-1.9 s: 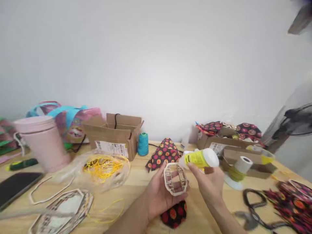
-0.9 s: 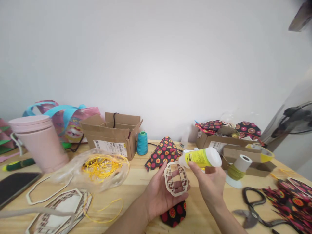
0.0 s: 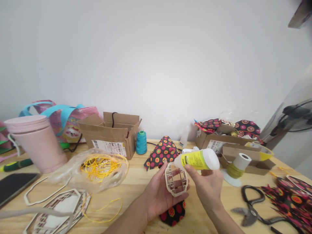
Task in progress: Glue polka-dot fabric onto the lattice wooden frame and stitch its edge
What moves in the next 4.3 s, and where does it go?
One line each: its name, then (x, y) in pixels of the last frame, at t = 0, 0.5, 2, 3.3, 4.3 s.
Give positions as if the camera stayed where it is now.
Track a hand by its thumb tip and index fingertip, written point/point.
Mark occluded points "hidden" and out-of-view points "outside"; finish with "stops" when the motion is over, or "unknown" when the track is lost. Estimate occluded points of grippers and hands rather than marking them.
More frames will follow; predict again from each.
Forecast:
octagonal wooden lattice frame: (176, 179) (176, 178) (174, 174) (174, 173) (176, 176)
white glue bottle with yellow label: (197, 160) (204, 158) (209, 165) (208, 165) (206, 164)
left hand: (167, 161)/(183, 170) (168, 162)/(183, 166) (165, 159)/(181, 161) (165, 159)/(182, 161) (167, 161)/(184, 164)
right hand: (185, 162)/(191, 153) (192, 159)/(198, 152) (192, 165)/(200, 153) stops

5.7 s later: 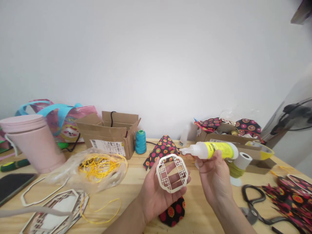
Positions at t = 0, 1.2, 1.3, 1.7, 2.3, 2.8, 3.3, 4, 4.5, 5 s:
white glue bottle with yellow label: (213, 151) (193, 149) (194, 149) (196, 151) (194, 157) (195, 157) (194, 160) (192, 164) (190, 165) (188, 167)
right hand: (216, 148)/(212, 145) (180, 151)/(184, 144) (182, 151)/(185, 147) (184, 153)/(186, 148) (179, 160)/(186, 150) (180, 159)/(188, 146) (178, 162)/(188, 147) (178, 166)/(187, 149) (176, 169)/(184, 152) (175, 172)/(181, 156)

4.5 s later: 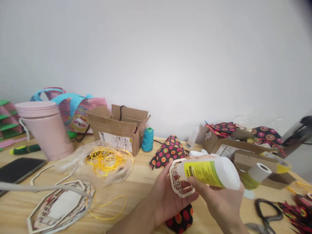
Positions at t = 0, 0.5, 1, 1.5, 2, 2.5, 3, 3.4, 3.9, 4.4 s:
octagonal wooden lattice frame: (182, 178) (182, 178) (182, 178) (181, 178) (181, 178) (179, 175) (176, 173) (175, 172) (173, 170) (172, 168)
white glue bottle with yellow label: (206, 172) (205, 173) (203, 171) (203, 174) (202, 171) (201, 174) (200, 178) (199, 176) (195, 176) (197, 172)
left hand: (172, 161)/(193, 165) (172, 162)/(193, 166) (173, 162)/(196, 168) (173, 161)/(195, 167) (174, 161)/(195, 166) (171, 159)/(192, 165) (169, 157)/(192, 164) (168, 156)/(190, 163) (166, 155)/(188, 162) (166, 154)/(184, 159)
right hand: (190, 173)/(199, 155) (189, 177)/(197, 160) (188, 177)/(194, 160) (186, 180)/(192, 165) (187, 181)/(192, 165) (185, 183)/(189, 166) (182, 192)/(188, 176) (183, 189)/(189, 171) (181, 192)/(186, 170) (182, 188)/(189, 170)

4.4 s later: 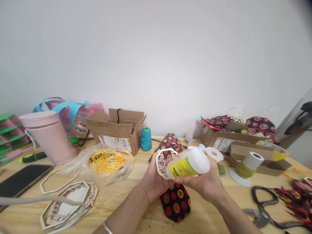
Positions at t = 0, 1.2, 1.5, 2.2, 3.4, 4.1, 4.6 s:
octagonal wooden lattice frame: (168, 163) (156, 153) (156, 153) (157, 155) (158, 156) (159, 157) (160, 158)
white glue bottle with yellow label: (187, 164) (198, 156) (194, 159) (196, 157) (198, 160) (201, 159) (204, 155)
left hand: (162, 150)/(179, 154) (147, 144)/(161, 142) (146, 145)/(159, 142) (148, 146)/(162, 143) (149, 146)/(163, 143) (149, 146)/(165, 145) (151, 147)/(166, 146)
right hand: (174, 179)/(180, 163) (182, 163)/(189, 150) (180, 165)/(187, 152) (181, 163)/(187, 152) (184, 164)/(189, 152) (186, 163)/(189, 152) (189, 159)/(191, 151)

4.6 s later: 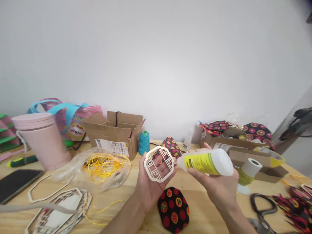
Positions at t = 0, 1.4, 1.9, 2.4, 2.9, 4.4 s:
octagonal wooden lattice frame: (159, 164) (163, 167) (162, 167) (161, 166) (162, 166) (163, 169)
left hand: (150, 153)/(166, 152) (154, 154)/(170, 155) (154, 154)/(170, 155) (152, 153)/(168, 154) (152, 153)/(170, 155) (155, 155)/(173, 158)
right hand: (189, 166)/(191, 157) (191, 165)/(195, 156) (192, 165)/(195, 156) (193, 165)/(195, 157) (193, 166)/(196, 156) (194, 167)/(198, 156)

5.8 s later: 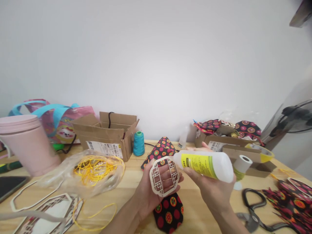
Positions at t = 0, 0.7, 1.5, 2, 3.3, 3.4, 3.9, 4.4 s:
octagonal wooden lattice frame: (164, 176) (167, 177) (164, 175) (166, 177) (168, 179) (168, 180) (155, 167) (151, 160)
white glue bottle with yellow label: (203, 164) (203, 165) (208, 160) (202, 165) (197, 169) (202, 167) (218, 153) (216, 172)
left hand: (157, 160)/(175, 164) (159, 160)/(176, 164) (156, 159)/(175, 163) (158, 160)/(176, 165) (161, 162)/(176, 165) (161, 162)/(177, 166) (146, 156)/(163, 156) (143, 153)/(151, 149)
right hand: (186, 167)/(192, 154) (184, 169)/(190, 158) (192, 160)/(206, 142) (186, 166)/(190, 155) (180, 173)/(192, 152) (182, 169)/(194, 147) (207, 158)/(205, 144) (184, 178)/(184, 186)

